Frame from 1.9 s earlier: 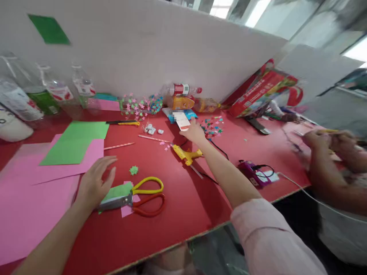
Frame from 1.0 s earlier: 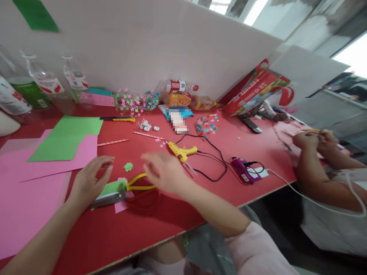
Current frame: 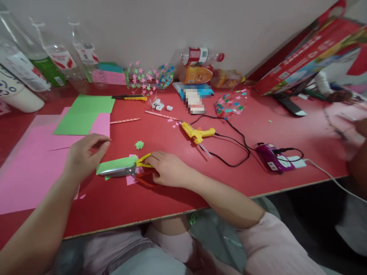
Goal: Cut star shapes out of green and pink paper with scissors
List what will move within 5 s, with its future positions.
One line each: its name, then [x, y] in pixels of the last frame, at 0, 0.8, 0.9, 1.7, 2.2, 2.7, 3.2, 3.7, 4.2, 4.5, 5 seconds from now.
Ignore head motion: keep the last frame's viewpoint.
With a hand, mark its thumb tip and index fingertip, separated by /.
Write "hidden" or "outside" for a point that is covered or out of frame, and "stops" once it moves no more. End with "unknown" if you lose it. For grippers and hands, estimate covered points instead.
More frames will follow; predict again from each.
scissors with red and yellow handles: [136, 169] [137, 137] [136, 141] [141, 140] [145, 139] [137, 139] [139, 156] [139, 159] [134, 160] stops
green paper strip with drawn stars: [117, 163] [115, 175] [120, 166] [124, 158] [128, 157] [99, 151] [96, 139] [99, 140] [95, 142] stops
left hand: [108, 143]/[111, 143] [131, 156]/[128, 154] [133, 160]/[128, 158] [132, 159]/[128, 154] [138, 158]/[138, 156] [118, 139]/[120, 142] [112, 139]/[117, 143] [114, 141]/[118, 145] [115, 141]/[119, 146] stops
right hand: [155, 172]/[145, 164] [144, 146]/[151, 145] [144, 147]/[151, 146] [143, 151]/[152, 148] [144, 154]/[148, 149] [142, 152]/[154, 148] [141, 172]/[152, 163] [140, 173]/[154, 170] [141, 173]/[155, 171] [143, 169]/[153, 173] [143, 169]/[155, 172]

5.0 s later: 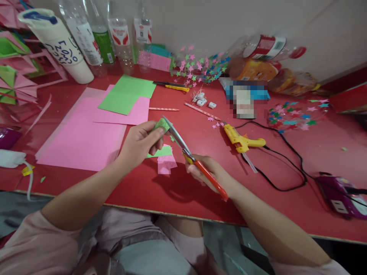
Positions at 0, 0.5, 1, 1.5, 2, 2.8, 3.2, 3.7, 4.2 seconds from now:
scissors with red and yellow handles: [189, 156] [189, 155] [188, 154] [188, 154] [189, 155] [199, 139] [192, 150] stops
green paper strip with drawn stars: [162, 125] [162, 126] [161, 126] [161, 128] [161, 127] [169, 120] [172, 135] [170, 137] [168, 136]
left hand: [163, 129]/[164, 137] [162, 128]/[164, 135] [161, 128]/[163, 136] [162, 131]/[161, 139] [162, 130]/[163, 138] [168, 101]/[164, 105] [170, 120]/[163, 127] stops
right hand: [186, 166]/[193, 172] [186, 165]/[194, 172] [187, 166]/[193, 171] [186, 165]/[194, 170] [185, 167]/[196, 170] [194, 150]/[200, 159] [194, 160]/[191, 168] [190, 158]/[190, 169] [191, 158]/[192, 168]

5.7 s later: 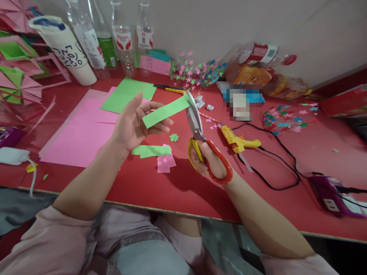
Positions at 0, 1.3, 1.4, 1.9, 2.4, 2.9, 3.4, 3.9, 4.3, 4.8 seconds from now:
scissors with red and yellow handles: [200, 137] [186, 148] [186, 147] [188, 148] [188, 149] [188, 148] [188, 148] [188, 148] [187, 147] [185, 149]
green paper strip with drawn stars: [166, 112] [143, 109] [142, 108] [141, 104] [140, 103] [140, 103] [140, 102] [140, 101] [140, 103] [141, 114]
left hand: [145, 90]/[163, 110] [165, 115]/[166, 124] stops
right hand: [201, 140]/[196, 157] [181, 156]/[189, 164] [182, 157]/[189, 165] [186, 157]/[188, 166] [186, 155]/[188, 167] [183, 155]/[189, 166] [185, 155]/[190, 166] [184, 155]/[190, 166] [185, 156]/[189, 166] [185, 157]/[186, 167]

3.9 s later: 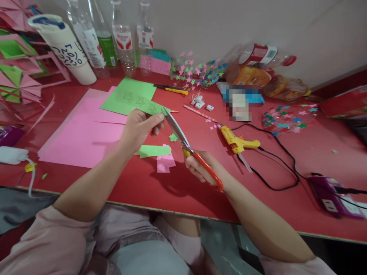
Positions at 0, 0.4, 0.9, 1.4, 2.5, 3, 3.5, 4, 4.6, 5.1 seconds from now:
green paper strip with drawn stars: [139, 101] [140, 103] [140, 114] [142, 118] [148, 94] [154, 82] [162, 84] [163, 84] [165, 86] [167, 87]
left hand: [162, 114]/[162, 123] [162, 115]/[162, 124] [164, 115]/[164, 125] [166, 116]/[164, 125] [161, 110]/[157, 121] [160, 109]/[155, 117] [160, 112]/[156, 119] [159, 114]/[155, 120] stops

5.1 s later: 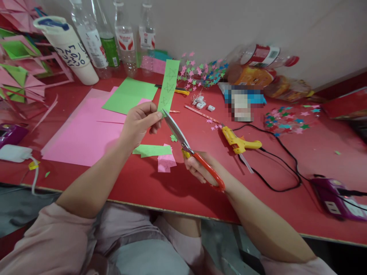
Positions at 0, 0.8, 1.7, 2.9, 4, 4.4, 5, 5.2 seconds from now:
green paper strip with drawn stars: [169, 87] [168, 89] [153, 91] [156, 92] [157, 94] [152, 87] [160, 86] [161, 88]
left hand: [160, 114]/[154, 119] [161, 115]/[154, 119] [167, 114]/[162, 122] [167, 116]/[163, 123] [166, 114]/[162, 121] [163, 112]/[162, 119] [157, 114]/[152, 120] [157, 112]/[151, 120]

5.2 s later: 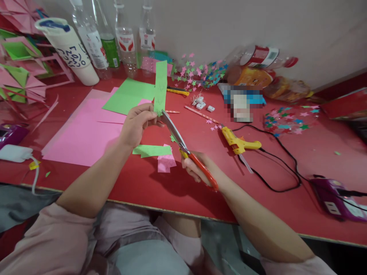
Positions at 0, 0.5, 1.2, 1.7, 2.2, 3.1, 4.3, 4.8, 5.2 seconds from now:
green paper strip with drawn stars: [161, 89] [160, 90] [167, 98] [180, 85] [186, 112] [184, 114] stops
left hand: [157, 113]/[151, 121] [154, 114]/[148, 122] [155, 119]/[147, 125] [163, 114]/[165, 117] [158, 111]/[158, 116] [157, 114]/[156, 119] stops

